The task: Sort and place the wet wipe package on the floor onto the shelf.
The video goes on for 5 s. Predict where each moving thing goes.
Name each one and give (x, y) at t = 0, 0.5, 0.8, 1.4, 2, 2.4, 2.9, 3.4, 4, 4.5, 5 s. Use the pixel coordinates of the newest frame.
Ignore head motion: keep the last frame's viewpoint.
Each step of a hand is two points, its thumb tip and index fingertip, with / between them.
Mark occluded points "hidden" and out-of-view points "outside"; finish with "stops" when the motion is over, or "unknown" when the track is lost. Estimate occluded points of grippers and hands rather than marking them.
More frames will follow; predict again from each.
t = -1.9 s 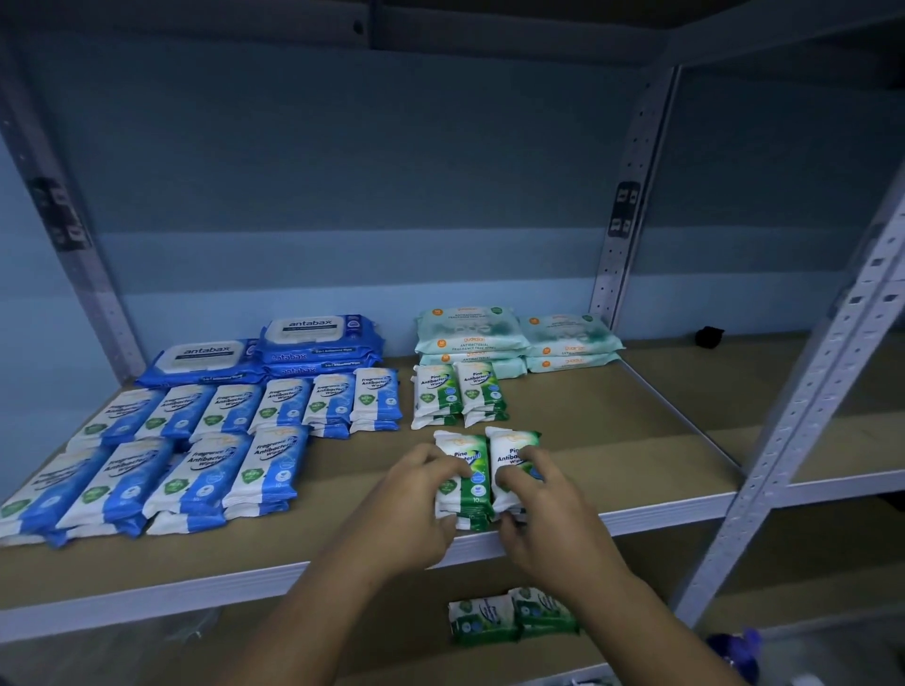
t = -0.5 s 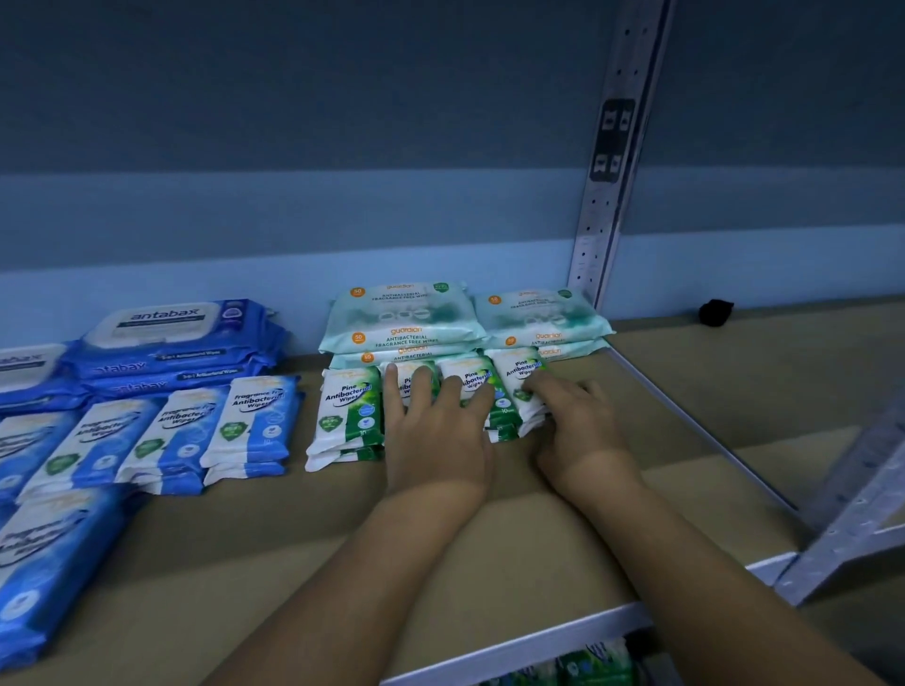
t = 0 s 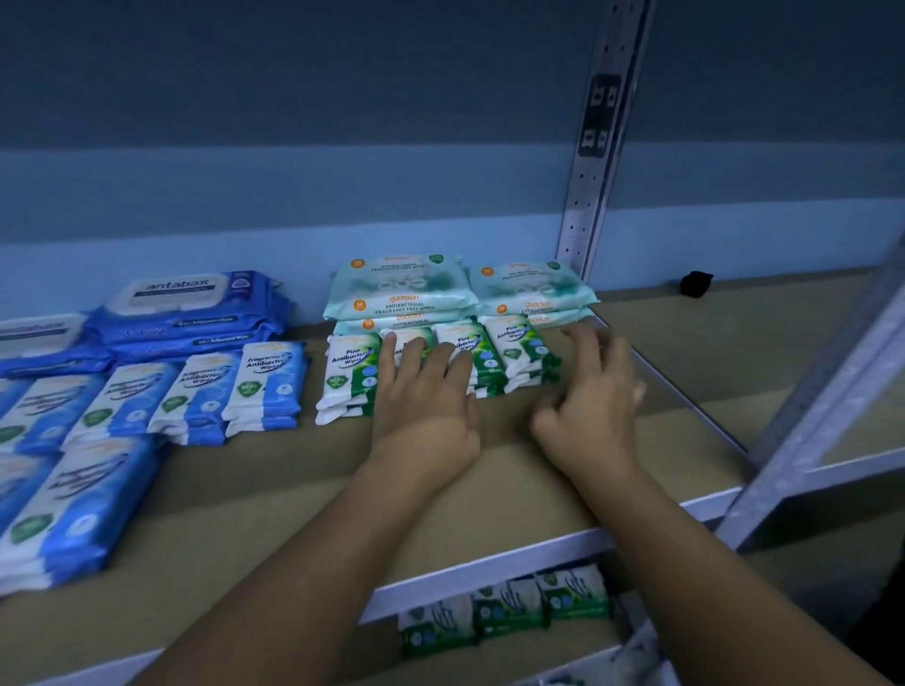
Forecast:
green and white wet wipe packs: hidden outside outside outside outside outside outside outside outside (348, 515) (342, 508)
green and white wet wipe packs: hidden outside outside outside outside outside outside outside outside (426, 507) (427, 487)
left hand: (464, 401)/(457, 361) (468, 604)/(505, 551) outside outside outside outside outside outside outside/(235, 598) (351, 488)/(303, 425) (324, 466)/(302, 441)
right hand: (553, 403)/(564, 331) (602, 571)/(602, 517) outside outside outside outside outside outside outside/(489, 651) (412, 497)/(450, 442) (432, 460)/(438, 408)

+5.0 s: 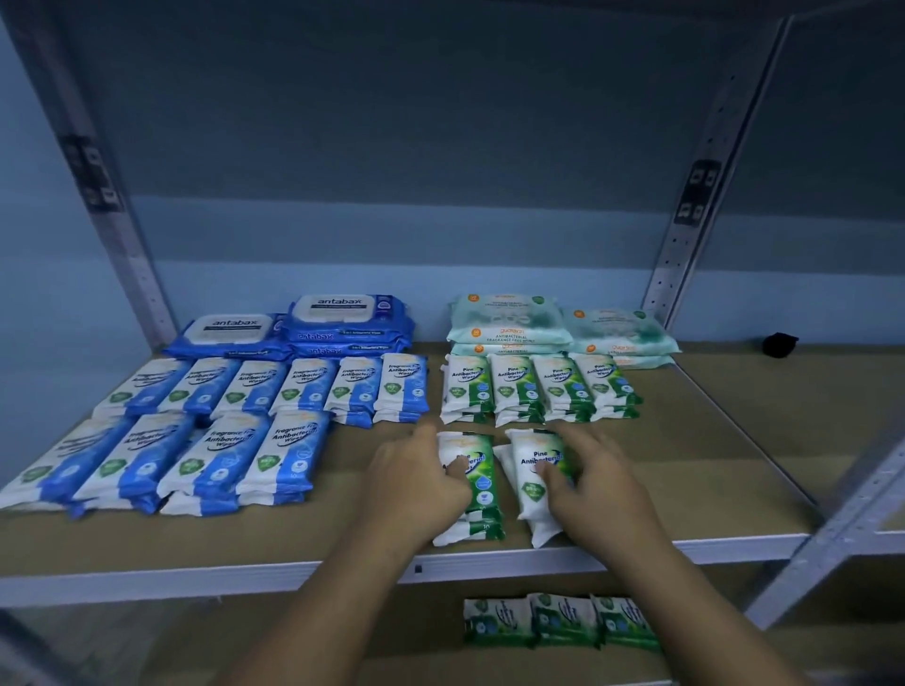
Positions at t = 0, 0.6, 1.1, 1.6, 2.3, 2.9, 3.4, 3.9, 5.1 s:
green and white wet wipe packs: (470, 487) (485, 486) (585, 481) (695, 445) (641, 383) stops
green and white wet wipe packs: (537, 481) (546, 479) (641, 483) (756, 453) (688, 387) stops
left hand: (462, 453)/(444, 432) (489, 528)/(500, 476) (583, 516)/(601, 476) (693, 472)/(706, 432) (638, 422)/(646, 388) (634, 415)/(637, 389) (642, 418)/(639, 390) (637, 487)/(634, 452) unknown
right hand: (540, 462)/(545, 423) (543, 528)/(519, 486) (631, 527)/(611, 487) (737, 505)/(722, 466) (693, 423)/(679, 397) (698, 414)/(699, 386) (712, 412)/(716, 369) (777, 516)/(749, 476) unknown

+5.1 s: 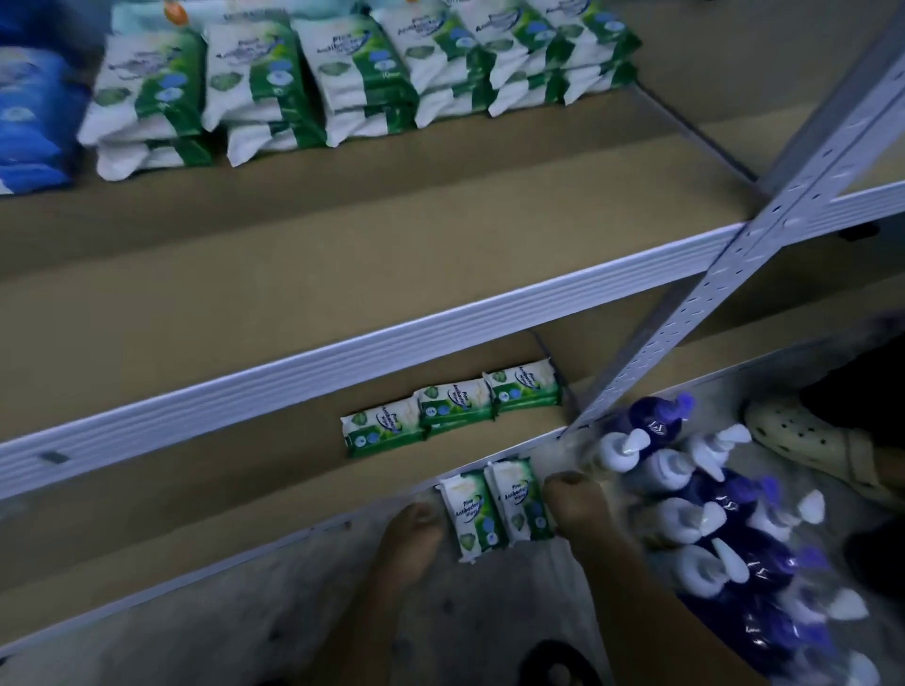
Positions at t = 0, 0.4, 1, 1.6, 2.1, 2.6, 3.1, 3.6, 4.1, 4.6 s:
green and white wet wipe packs: (471, 513) (473, 508) (474, 512) (437, 564) outside hidden (62, 297) (42, 317) outside (47, 245)
green and white wet wipe packs: (519, 499) (515, 495) (511, 496) (505, 546) (477, 600) (255, 443) (259, 236) (283, 268) (234, 260) (271, 222)

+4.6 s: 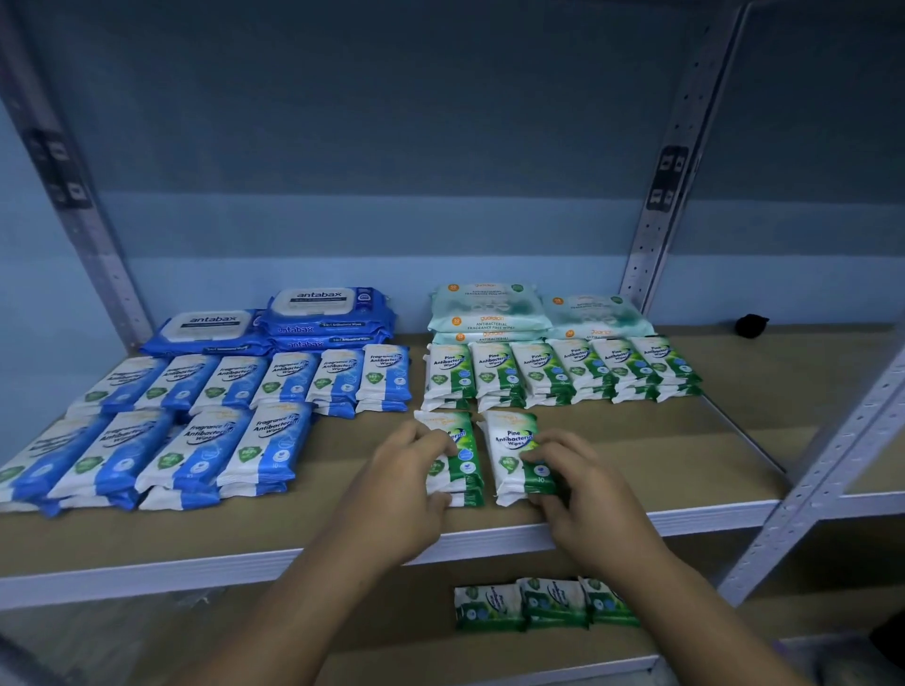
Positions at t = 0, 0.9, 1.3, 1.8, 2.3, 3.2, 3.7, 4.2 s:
green and white wet wipe packs: (518, 455) (504, 428) stops
green and white wet wipe packs: (486, 605) (486, 605) (486, 605) (486, 605) (486, 605) (463, 619) outside outside
green and white wet wipe packs: (552, 601) (552, 601) (552, 601) (552, 601) (550, 598) (505, 615) outside outside
left hand: (454, 488)/(461, 448) (444, 487)/(454, 425) (470, 655)/(487, 636) (467, 619)/(467, 607) (486, 596)/(485, 590) (455, 622)/(443, 618) outside outside/(513, 615)
right hand: (541, 497)/(522, 464) (575, 498)/(545, 448) (611, 625)/(586, 607) (583, 647)/(573, 679) (552, 586)/(545, 618) (498, 602)/(519, 603) (517, 682)/(537, 671) (603, 667)/(630, 643)

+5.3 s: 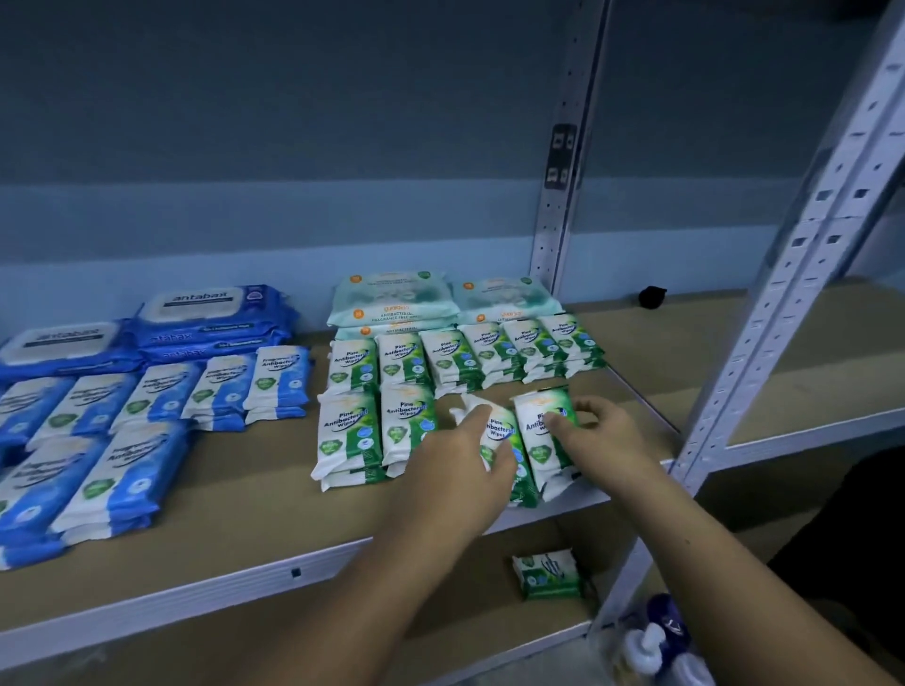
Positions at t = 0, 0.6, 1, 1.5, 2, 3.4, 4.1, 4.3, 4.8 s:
green and white wet wipe packs: (498, 447) (490, 454) (489, 448) (486, 441) (473, 416) stops
green and white wet wipe packs: (547, 440) (552, 441) (550, 441) (545, 436) (519, 409) stops
green and white wet wipe packs: (546, 574) (546, 574) (546, 574) (546, 574) (546, 574) (546, 574) (544, 571) (543, 566) (515, 571)
left hand: (508, 436)/(488, 399) (510, 502)/(477, 448) (485, 498)/(485, 467) (493, 486)/(491, 444) (479, 455)/(473, 415) (431, 665)/(446, 651) (443, 611)/(444, 561) (444, 616)/(436, 580) (443, 617)/(436, 577)
right hand: (543, 410)/(562, 401) (565, 473)/(553, 441) (584, 474)/(558, 452) (569, 476)/(546, 440) (544, 445)/(521, 414) (611, 644)/(591, 628) (539, 556)/(536, 582) (530, 555)/(544, 578) (515, 590)/(529, 571)

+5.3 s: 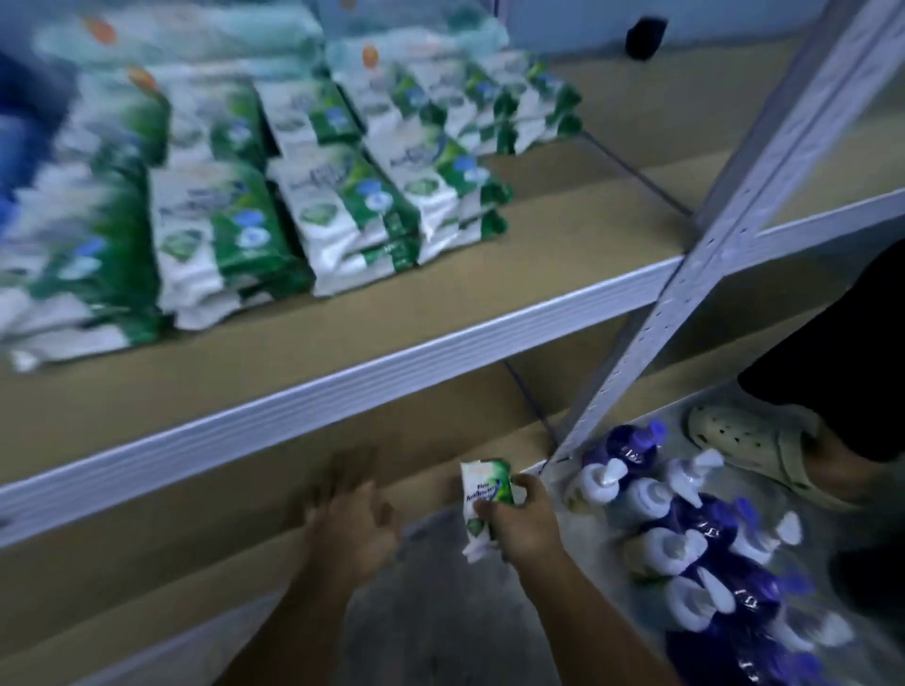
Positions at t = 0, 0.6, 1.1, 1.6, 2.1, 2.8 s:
green and white wet wipe packs: (488, 506) (607, 463) (581, 160) (567, 217) (574, 197) (515, 166)
left hand: (388, 505)/(374, 459) (288, 561)/(367, 409) (289, 188)/(284, 70) (365, 205)/(360, 148) (323, 210)/(323, 147) (324, 215)/(322, 159)
right hand: (473, 510)/(495, 491) (587, 484)/(632, 424) (584, 113)/(624, 91) (566, 182)/(602, 166) (641, 278)/(588, 212) (550, 233)/(511, 180)

